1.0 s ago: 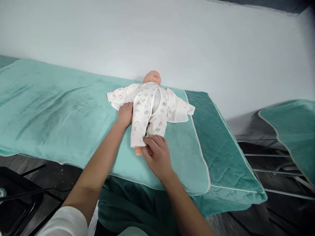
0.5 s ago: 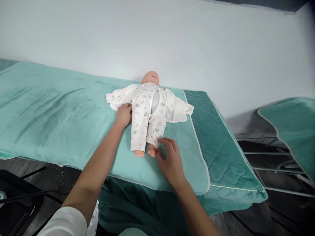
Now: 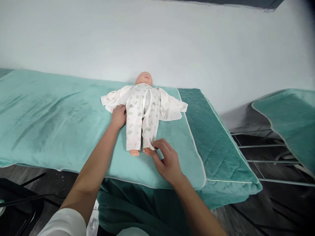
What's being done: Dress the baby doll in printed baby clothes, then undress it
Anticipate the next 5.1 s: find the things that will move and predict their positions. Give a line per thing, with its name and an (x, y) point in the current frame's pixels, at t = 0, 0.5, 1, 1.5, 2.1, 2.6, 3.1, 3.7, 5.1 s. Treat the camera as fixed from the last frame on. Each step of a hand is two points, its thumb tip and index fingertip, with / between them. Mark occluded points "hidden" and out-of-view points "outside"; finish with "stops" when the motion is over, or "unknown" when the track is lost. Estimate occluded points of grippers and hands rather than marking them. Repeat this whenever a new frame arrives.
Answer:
left hand: (126, 112)/(129, 112) (126, 111)/(128, 113) (126, 111)/(128, 114) (126, 111)/(128, 114) (125, 111)/(127, 114) (125, 111)/(127, 114) (125, 111)/(127, 114) (126, 112)/(129, 113) (130, 116)/(131, 119)
right hand: (153, 149)/(151, 148) (148, 149)/(142, 146) (150, 152)/(146, 148) (148, 154)/(149, 145) (150, 151)/(146, 151) (143, 151)/(141, 146) (143, 148)/(141, 148) (147, 153)/(145, 150) (147, 122)/(145, 116)

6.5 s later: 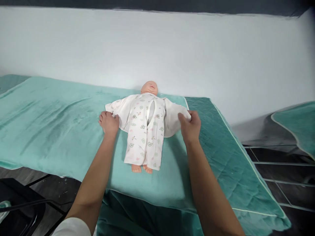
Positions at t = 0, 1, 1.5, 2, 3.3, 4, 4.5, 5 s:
printed baby shirt: (169, 117) (149, 109) stops
left hand: (116, 116)/(113, 114) (141, 102)/(142, 106) (149, 93)/(150, 93) (151, 92)/(151, 93) (149, 97)/(152, 97) (147, 106)/(150, 102) (150, 104)/(150, 104) (150, 101)/(151, 103)
right hand: (179, 116)/(181, 117) (154, 98)/(156, 102) (157, 95)/(156, 96) (155, 95)/(153, 94) (154, 99)/(153, 98) (152, 106)/(154, 103) (156, 104)/(156, 106) (156, 102)/(156, 104)

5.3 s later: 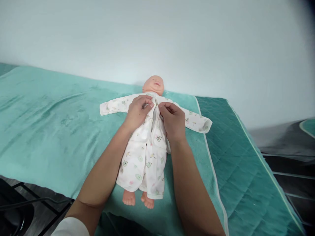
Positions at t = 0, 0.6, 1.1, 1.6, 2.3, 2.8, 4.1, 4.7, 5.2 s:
left hand: (152, 105)/(153, 107) (152, 106)/(154, 108) (153, 106)/(153, 111) (150, 113)/(150, 115) (152, 121)/(151, 123) (152, 121)/(153, 121) (152, 119)/(150, 122) (152, 119)/(150, 123) (151, 122)/(151, 124)
right hand: (160, 106)/(158, 107) (155, 109)/(156, 106) (152, 112)/(154, 107) (153, 124)/(157, 123) (157, 119)/(159, 123) (156, 117)/(156, 123) (153, 117)/(154, 123) stops

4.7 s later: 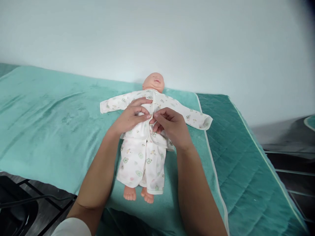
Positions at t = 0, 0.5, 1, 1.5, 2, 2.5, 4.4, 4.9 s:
left hand: (151, 115)/(149, 120) (151, 119)/(150, 121) (151, 119)/(149, 121) (149, 117)/(150, 112) (141, 108)/(144, 105) (119, 108)/(122, 97) unknown
right hand: (153, 113)/(154, 119) (152, 113)/(154, 118) (152, 114)/(154, 118) (157, 110)/(159, 114) (166, 107)/(165, 109) (160, 109)/(162, 100) (193, 121)/(196, 118) (192, 124)/(198, 117)

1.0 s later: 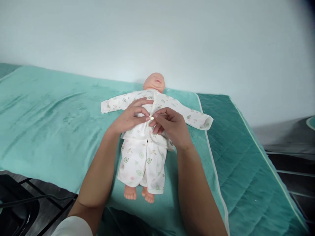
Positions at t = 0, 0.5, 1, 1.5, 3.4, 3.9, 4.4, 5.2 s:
printed baby pants: (143, 163) (143, 163) (143, 163) (143, 163) (143, 163) (143, 163) (143, 163) (142, 153)
left hand: (151, 119)/(149, 121) (149, 117)/(150, 112) (142, 108)/(145, 105) (120, 108)/(123, 97) unknown
right hand: (152, 113)/(154, 118) (158, 110)/(159, 114) (166, 107)/(166, 109) (161, 109)/(163, 100) (194, 122)/(197, 118) (193, 124)/(199, 117) (193, 127)/(191, 118) (136, 183)/(135, 180)

